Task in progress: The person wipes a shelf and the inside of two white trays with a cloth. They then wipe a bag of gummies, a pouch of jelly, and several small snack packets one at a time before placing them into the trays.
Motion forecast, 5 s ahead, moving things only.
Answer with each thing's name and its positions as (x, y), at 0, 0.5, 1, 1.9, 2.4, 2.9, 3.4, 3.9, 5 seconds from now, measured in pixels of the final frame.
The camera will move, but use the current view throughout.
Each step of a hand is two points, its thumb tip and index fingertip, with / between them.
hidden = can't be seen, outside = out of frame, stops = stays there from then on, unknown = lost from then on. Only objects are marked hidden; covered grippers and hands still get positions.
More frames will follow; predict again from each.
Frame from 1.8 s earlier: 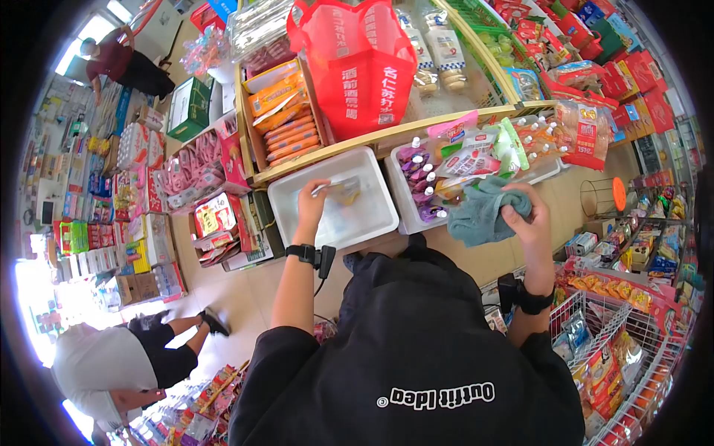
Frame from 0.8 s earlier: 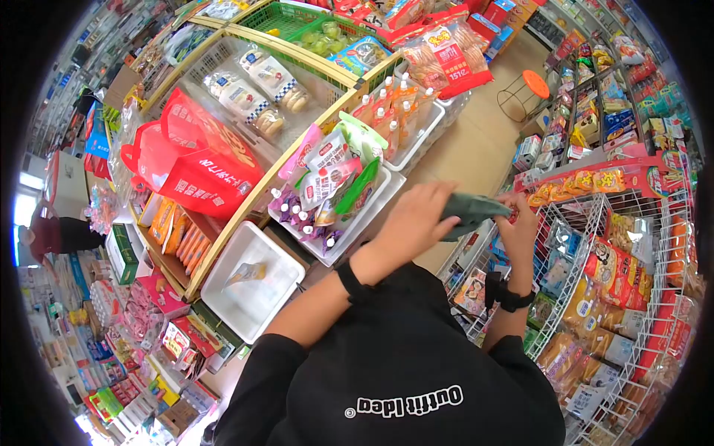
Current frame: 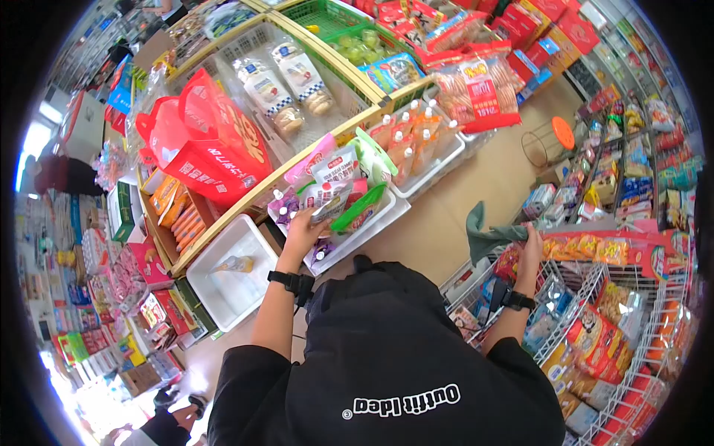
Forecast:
grey-green cloth: (489, 234) (437, 145) (308, 184) (296, 183) (319, 168) (249, 208) (175, 324) (194, 318) (197, 312)
yellow and white gummy bag: (331, 204) (242, 246) (206, 292) (188, 299) (189, 297) (186, 300) (170, 330) (166, 348) (165, 313)
left hand: (329, 220)/(321, 206) (246, 242)/(253, 229) (211, 288)/(217, 274) (213, 294)/(217, 276) (215, 295)/(217, 279) (193, 288)/(213, 266) (184, 328)/(196, 305) (180, 327)/(179, 314) (172, 300)/(194, 265)
right hand: (532, 220)/(524, 220) (495, 96)/(487, 74) (316, 116)/(328, 97) (316, 171)/(313, 156) (329, 144)/(332, 138) (232, 168)/(230, 166) (189, 330)/(167, 320) (184, 335)/(175, 307) (216, 325)/(191, 318)

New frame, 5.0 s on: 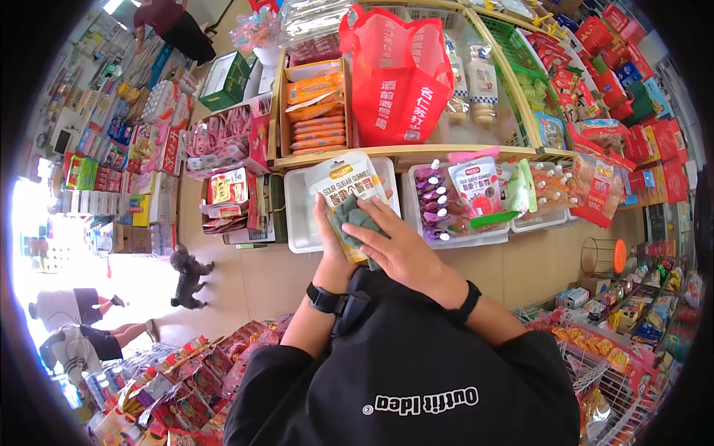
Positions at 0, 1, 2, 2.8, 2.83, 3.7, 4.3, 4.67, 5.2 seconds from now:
grey-green cloth: (357, 221) (385, 237) (477, 239) (485, 235) (486, 235) (540, 230) (441, 190) (355, 192) (365, 198)
yellow and white gummy bag: (350, 201) (362, 220) (310, 185) (316, 192) (317, 191) (309, 194) stops
pink and white strawberry gummy bag: (477, 187) (477, 187) (477, 187) (477, 187) (477, 187) (510, 211) (378, 195) (346, 180) (360, 178)
left hand: (316, 191)/(366, 174) (341, 211)/(353, 208) (300, 182)/(304, 172) (319, 192)/(315, 183) (327, 191)/(322, 179) (499, 185)/(499, 180) (386, 219)/(390, 202) (322, 186)/(368, 178) (335, 182)/(368, 180)
right hand: (364, 245)/(349, 223) (401, 239)/(380, 231) (473, 248)/(480, 223) (479, 242)/(487, 218) (479, 243)/(488, 219) (525, 235)/(545, 212) (442, 166)/(441, 157) (353, 220)/(350, 198) (363, 215)/(362, 198)

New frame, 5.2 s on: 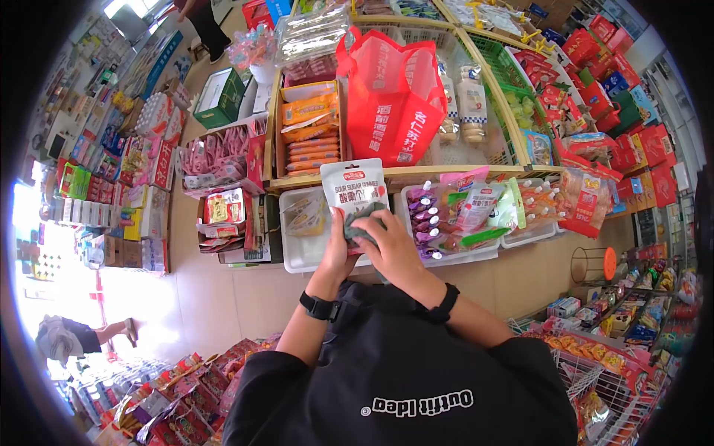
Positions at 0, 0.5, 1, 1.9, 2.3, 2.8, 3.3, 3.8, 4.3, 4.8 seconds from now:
grey-green cloth: (363, 221) (362, 200) (417, 269) (384, 202) (416, 262) (402, 257) (500, 251) (490, 208) (518, 222) (491, 214)
pink and white strawberry gummy bag: (357, 201) (354, 209) (375, 212) (366, 231) (371, 224) (362, 222) (360, 204) stops
pink and white strawberry gummy bag: (480, 205) (480, 205) (480, 205) (480, 205) (480, 205) (480, 205) (480, 205) (474, 206) (488, 230) (455, 250)
left hand: (333, 205)/(364, 203) (337, 213)/(357, 208) (356, 217)/(351, 199) (344, 217)/(376, 219) (336, 210)/(362, 205) (346, 236)/(346, 226) (346, 200)/(354, 191) (363, 230)/(363, 207) (435, 226)/(428, 183) (427, 277)/(443, 260)
right hand: (362, 237)/(360, 221) (363, 211)/(363, 195) (387, 242)/(382, 211) (381, 196)/(388, 183) (390, 252)/(386, 219) (404, 262)/(392, 242) (492, 251)/(503, 232) (485, 193)/(487, 179) (513, 227)/(502, 217) (467, 234)/(467, 213)

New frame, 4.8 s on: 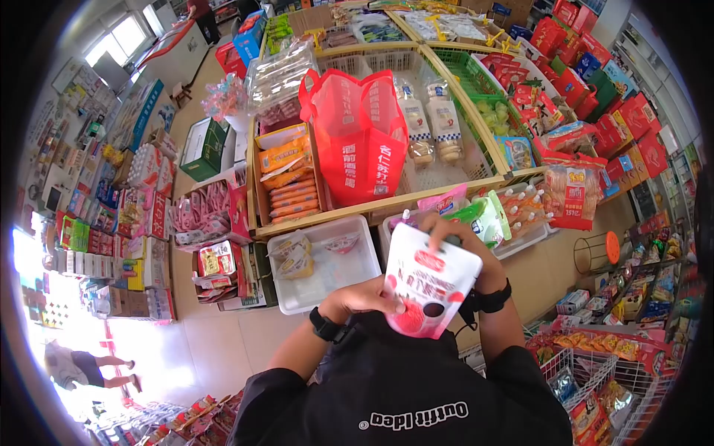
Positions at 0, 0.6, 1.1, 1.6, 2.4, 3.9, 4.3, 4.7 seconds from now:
grey-green cloth: (455, 243) (460, 244) (534, 256) (440, 270) (438, 284) (412, 242) (369, 270) (378, 273)
pink and white strawberry gummy bag: (427, 281) (350, 251) (343, 256) (372, 247) (384, 285) (367, 286) (365, 300) (370, 297)
left hand: (402, 311)/(420, 290) (333, 266)/(353, 254) (326, 268)/(345, 256) (385, 279)/(382, 252) (367, 273)/(371, 252) (361, 270)/(359, 262) (357, 279)/(356, 278) (362, 279)/(359, 278)
right hand: (433, 266)/(430, 246) (485, 241)/(471, 225) (554, 245)/(540, 224) (437, 260)/(444, 233) (414, 285)/(413, 279) (411, 257)/(401, 230) (372, 278)/(361, 253) (376, 278)/(376, 260)

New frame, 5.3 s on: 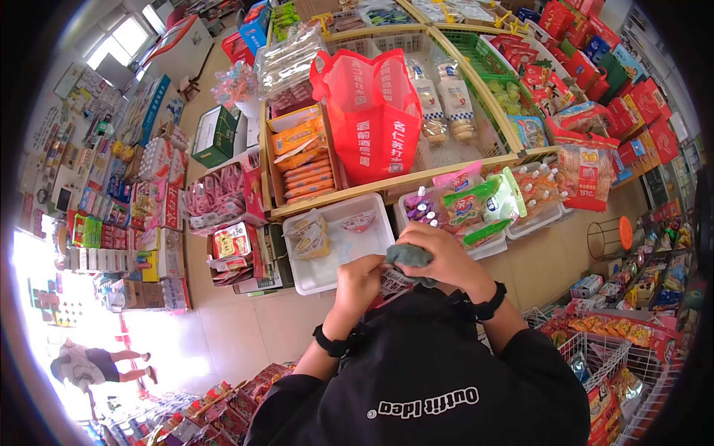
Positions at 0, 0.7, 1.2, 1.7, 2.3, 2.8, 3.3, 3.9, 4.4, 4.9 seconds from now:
grey-green cloth: (409, 260) (413, 233) (442, 250) (445, 258) (449, 233) (441, 208) (448, 228) (461, 228) (447, 253) (461, 214)
pink and white strawberry gummy bag: (390, 281) (382, 258) (359, 249) (393, 249) (386, 244) (386, 254) (390, 254) (378, 266) (385, 271) (384, 270)
left hand: (377, 261)/(381, 257) (371, 239)/(368, 239) (331, 218)/(333, 228) (349, 220)/(361, 222) (392, 251)/(391, 246) (388, 268)/(385, 248) (392, 265)/(389, 248) (379, 277)/(379, 260) (387, 281)/(386, 262) (386, 279)/(379, 263)
right hand: (402, 265)/(403, 244) (404, 241)/(406, 219) (428, 251)/(432, 236) (421, 262)/(414, 248) (437, 228)/(438, 213) (434, 212)/(435, 191) (453, 202)/(434, 186) (467, 194)/(449, 198) (434, 236)/(427, 234) (448, 201)/(454, 195)

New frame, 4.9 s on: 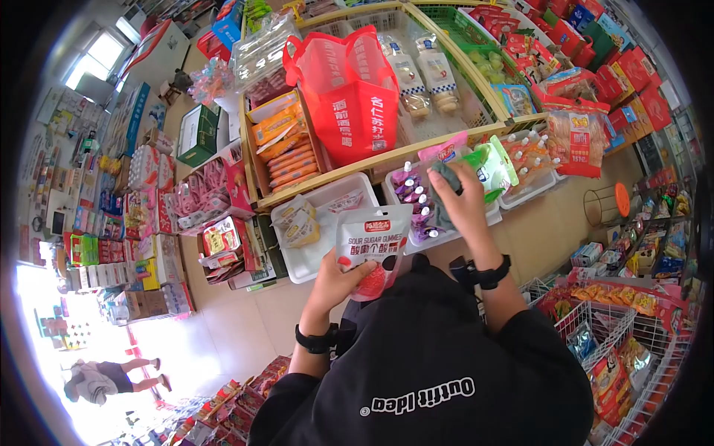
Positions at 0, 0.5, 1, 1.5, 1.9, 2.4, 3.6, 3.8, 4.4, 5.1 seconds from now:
grey-green cloth: (446, 185) (416, 236) (413, 231) (411, 230) (467, 211) (343, 202) (396, 242) (408, 240) (426, 241) (425, 245)
pink and white strawberry gummy bag: (371, 250) (374, 269) (377, 265) (374, 266) (307, 242) (345, 227) (322, 217) (340, 215) (357, 215) (359, 222)
left hand: (374, 260)/(366, 244) (371, 279)/(364, 250) (372, 277)/(367, 255) (371, 280)/(366, 258) (309, 250)/(310, 242) (300, 226)/(336, 208) (267, 227)/(308, 197) (290, 221)/(320, 206) (318, 220)/(348, 206) (319, 230)/(350, 215)
right hand: (431, 173)/(437, 166) (402, 255)/(401, 235) (403, 239)/(406, 223) (401, 236)/(402, 220) (452, 191)/(458, 184) (337, 227)/(336, 187) (376, 234)/(372, 230) (383, 248)/(386, 240) (408, 242)/(409, 233) (412, 246)/(401, 234)

